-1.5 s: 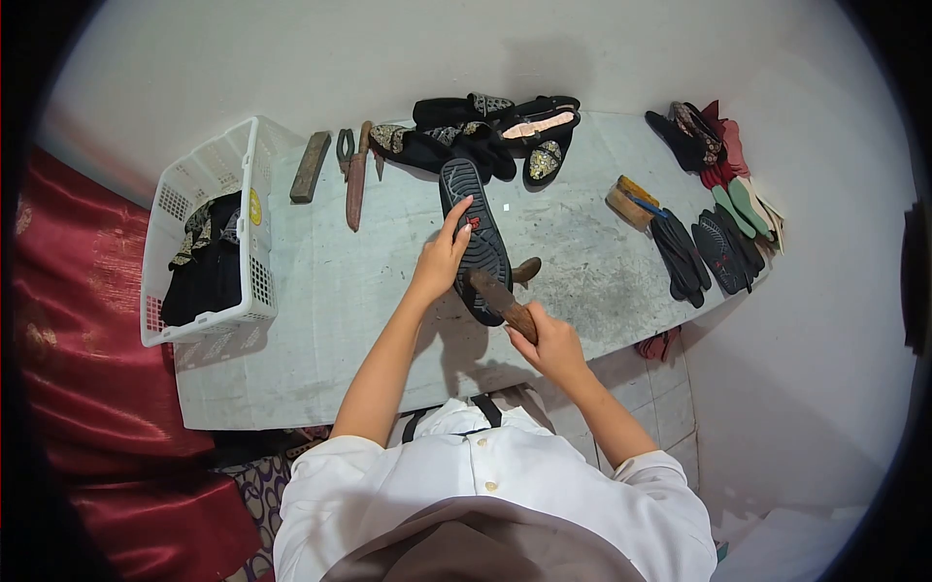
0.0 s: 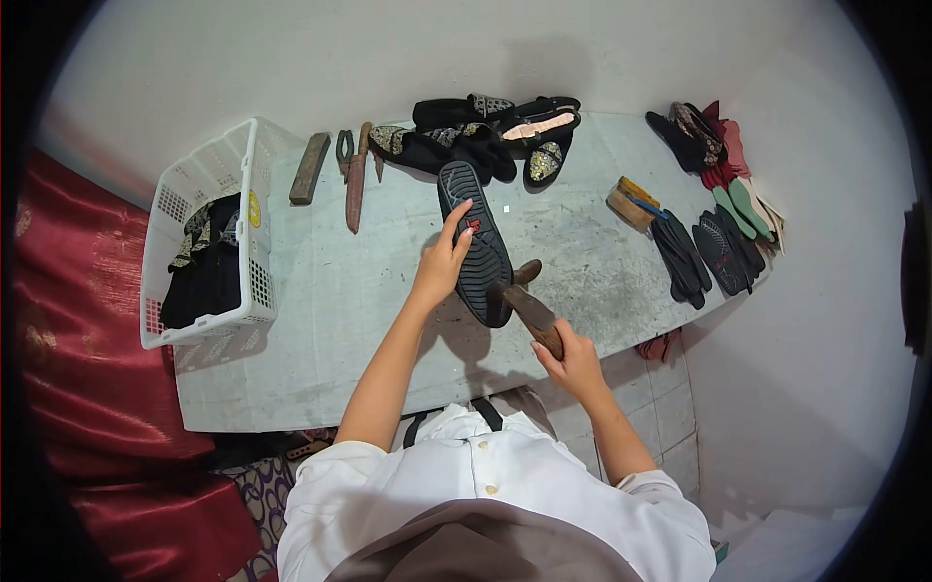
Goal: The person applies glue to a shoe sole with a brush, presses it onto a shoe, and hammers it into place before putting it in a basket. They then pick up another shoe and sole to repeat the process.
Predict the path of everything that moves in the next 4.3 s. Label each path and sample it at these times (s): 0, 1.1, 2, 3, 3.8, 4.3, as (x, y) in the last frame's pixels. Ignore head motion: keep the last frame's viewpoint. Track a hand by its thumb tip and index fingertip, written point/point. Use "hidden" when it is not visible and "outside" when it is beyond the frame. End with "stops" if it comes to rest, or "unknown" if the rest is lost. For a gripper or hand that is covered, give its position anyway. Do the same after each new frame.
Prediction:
hammer with wooden handle: (530, 313) (508, 242) (485, 186) (506, 236) (500, 236) (514, 236)
left hand: (470, 230)/(466, 202) (466, 230)/(439, 196) stops
right hand: (535, 344)/(548, 331) (502, 265)/(521, 257) (478, 209)/(498, 204) (502, 262)/(515, 252) (495, 256)/(512, 251) (508, 255)/(523, 250)

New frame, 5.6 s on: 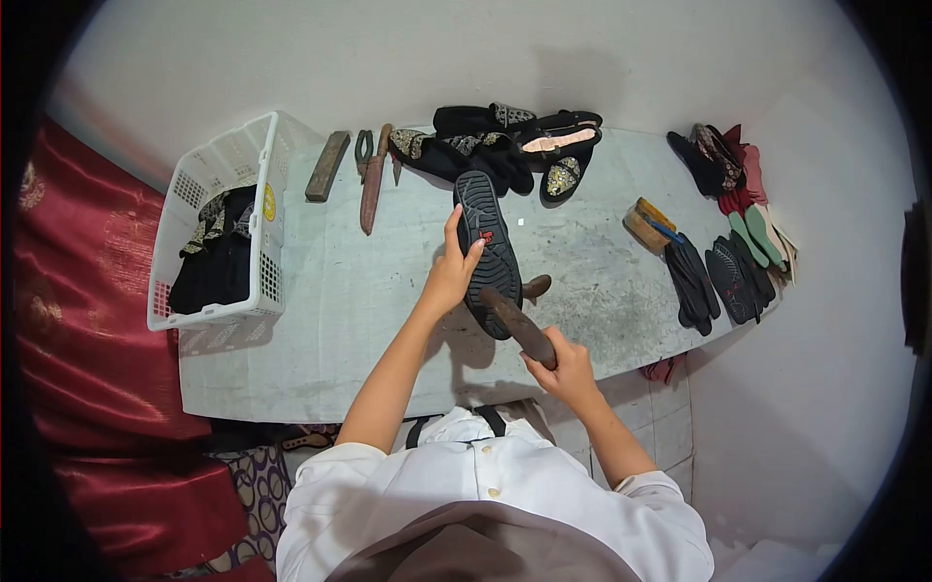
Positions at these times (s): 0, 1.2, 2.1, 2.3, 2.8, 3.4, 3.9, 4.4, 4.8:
hammer with wooden handle: (518, 326) (555, 287) (521, 199) (507, 200) (536, 250) (586, 299) (568, 305) (574, 313) (574, 313)
left hand: (480, 241)/(455, 206) (480, 241)/(455, 210) (484, 242)/(452, 205) (483, 243)/(453, 209) (483, 243)/(454, 209) (482, 242)/(453, 208) (481, 241)/(454, 207) (465, 189)/(447, 179) (475, 186)/(473, 185)
right hand: (524, 354)/(539, 341) (537, 306)/(549, 298) (509, 223)/(525, 224) (501, 222)/(520, 222) (522, 269)/(538, 268) (581, 315)/(596, 315) (564, 320)/(584, 308) (505, 279)/(511, 258) (503, 276)/(509, 246)

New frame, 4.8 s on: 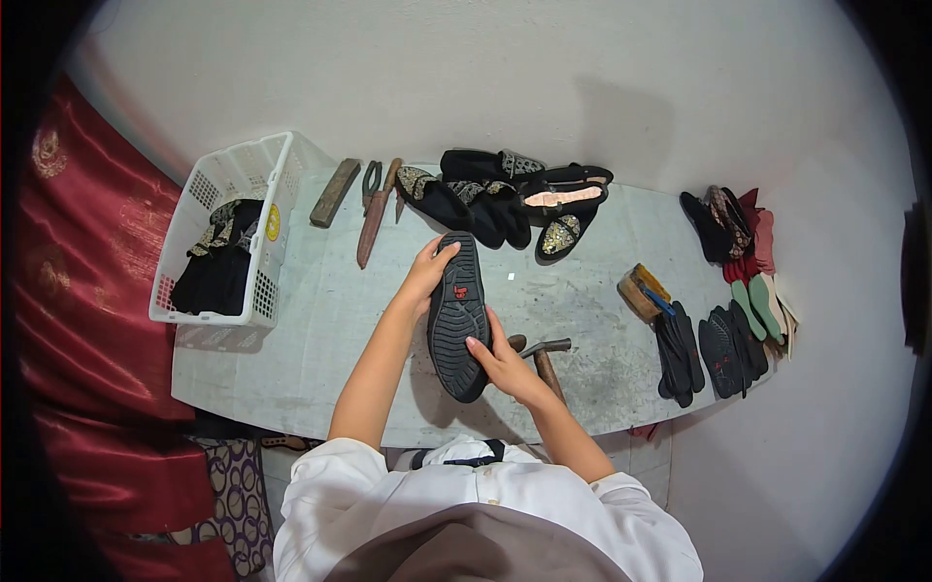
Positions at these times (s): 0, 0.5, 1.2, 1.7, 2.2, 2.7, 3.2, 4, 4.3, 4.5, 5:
black loafer with gold embroidery and ribbed sole: (459, 314) (458, 300) (392, 336) (368, 362) (332, 396) (272, 340) (206, 264) (234, 188) (250, 190) (256, 191) (261, 200)
left hand: (459, 246)/(460, 242) (453, 223)/(460, 220) (357, 276)/(363, 262) (329, 393)/(321, 333) (308, 453)/(287, 420) (250, 405)/(229, 378) (162, 302)/(161, 288) (197, 189)/(197, 184) (216, 195)/(218, 188) (224, 198)/(228, 187) (230, 201)/(234, 192)
right hand: (469, 341)/(484, 309) (465, 328)/(483, 289) (406, 382)/(418, 361) (417, 393)/(427, 359) (371, 364)/(363, 347) (294, 308)/(311, 314) (221, 251)/(236, 237) (254, 177)/(261, 182) (265, 179)/(273, 185) (268, 181)/(276, 187) (276, 197)/(289, 195)

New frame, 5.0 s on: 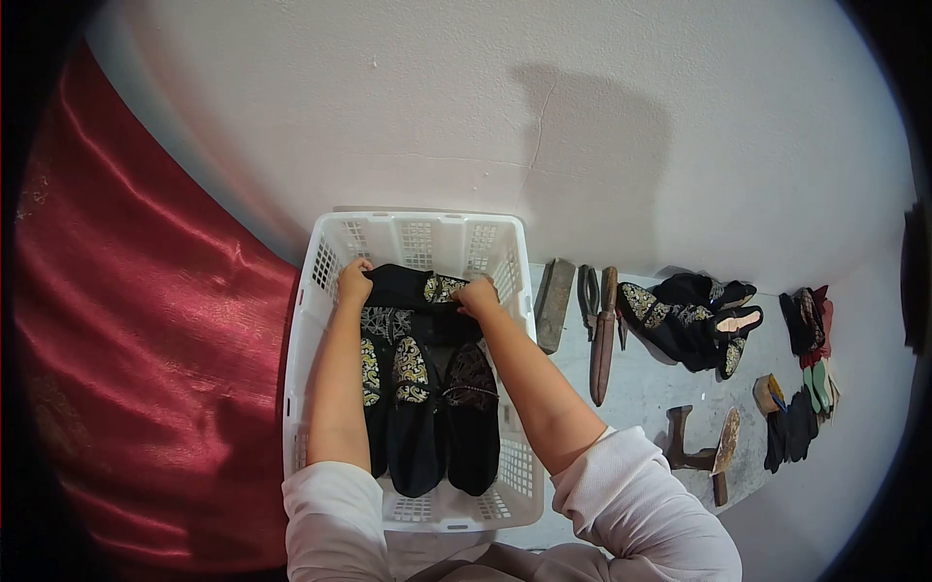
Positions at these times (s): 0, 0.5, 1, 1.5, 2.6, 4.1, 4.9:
black loafer with gold embroidery and ribbed sole: (415, 288) (410, 285) (430, 299) stops
black loafer with exposed tan underside: (652, 319) (652, 319) (652, 319) (652, 319) (679, 370) (688, 449) (711, 461)
left hand: (361, 283)/(368, 270) (369, 268)/(354, 256) (456, 373)/(449, 361) (645, 479)/(643, 477) (709, 381)/(702, 380) (710, 418)/(710, 419) (721, 471)/(722, 463)
right hand: (451, 292)/(467, 290) (444, 286)/(472, 272) (558, 377)/(563, 366) (723, 470)/(722, 467) (772, 431)/(772, 428) (728, 413)/(715, 419) (744, 455)/(723, 455)

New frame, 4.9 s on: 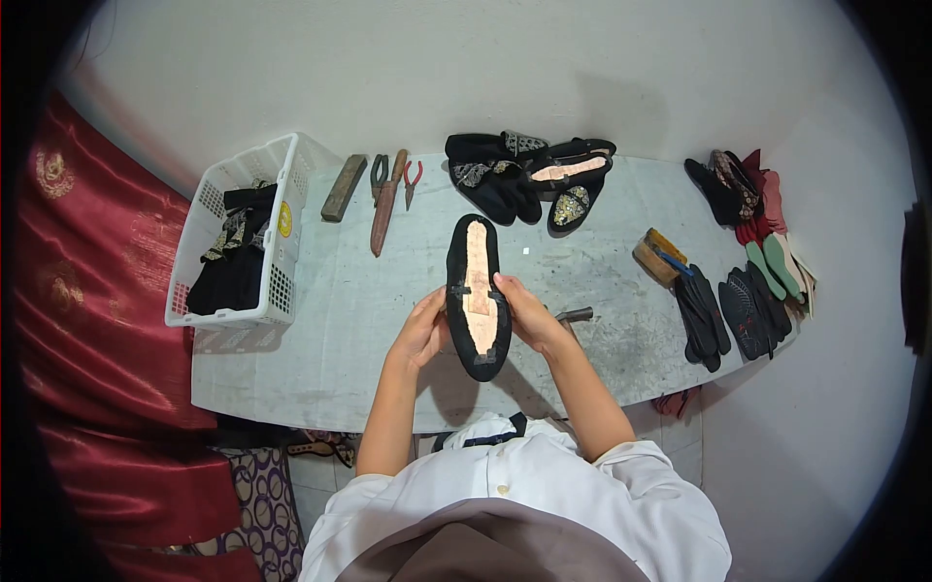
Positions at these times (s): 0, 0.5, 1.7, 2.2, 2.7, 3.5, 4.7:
black pointed rubber sole: (702, 316) (702, 316) (702, 316) (702, 316) (708, 305) (705, 283) (610, 300)
left hand: (443, 286)/(461, 285) (453, 308)/(467, 303) (442, 334)/(445, 334) (564, 366)/(562, 366) (668, 345)/(667, 344) (671, 313)/(667, 309) (614, 292)/(646, 285)
right hand: (496, 274)/(484, 283) (496, 287)/(485, 282) (465, 360)/(477, 321) (627, 363)/(630, 352) (719, 328)/(729, 314) (739, 293)/(724, 284) (687, 256)/(690, 246)

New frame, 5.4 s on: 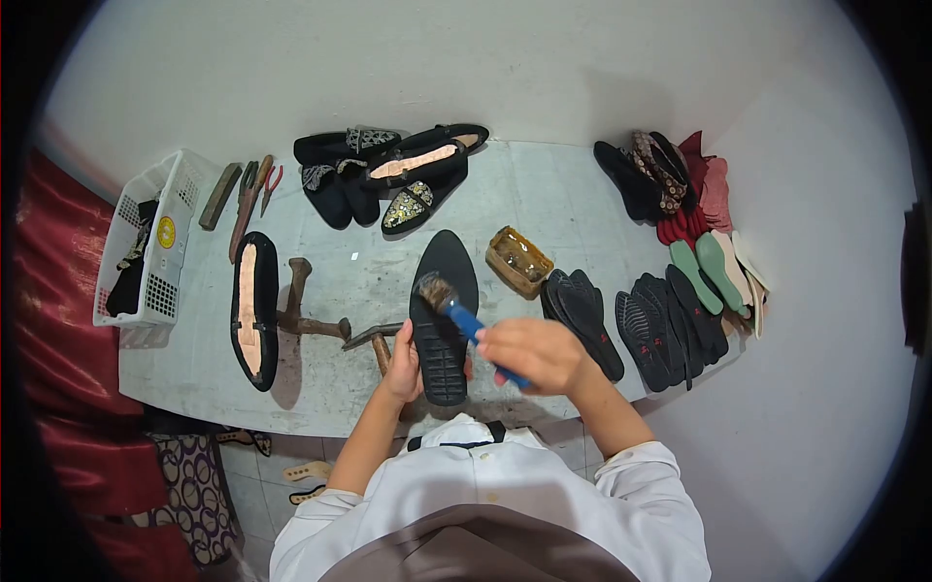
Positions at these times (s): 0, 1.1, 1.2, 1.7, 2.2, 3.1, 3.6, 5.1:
glue brush with blue handle: (469, 326) (495, 303) (517, 288) (512, 288) (470, 337) (476, 311) (452, 366) (444, 346)
left hand: (402, 317)/(460, 318) (400, 330)/(456, 332) (396, 332)/(454, 334) (402, 328)/(460, 333) (398, 336)/(455, 345) (392, 335)/(452, 344) (362, 322)/(422, 303) (349, 325)/(430, 300)
right hand: (498, 364)/(486, 344) (510, 355)/(506, 338) (533, 344)/(537, 323) (523, 335)/(525, 314) (495, 382)/(491, 367) (502, 350)/(494, 334) (476, 399)/(464, 382) (479, 391)/(463, 374)

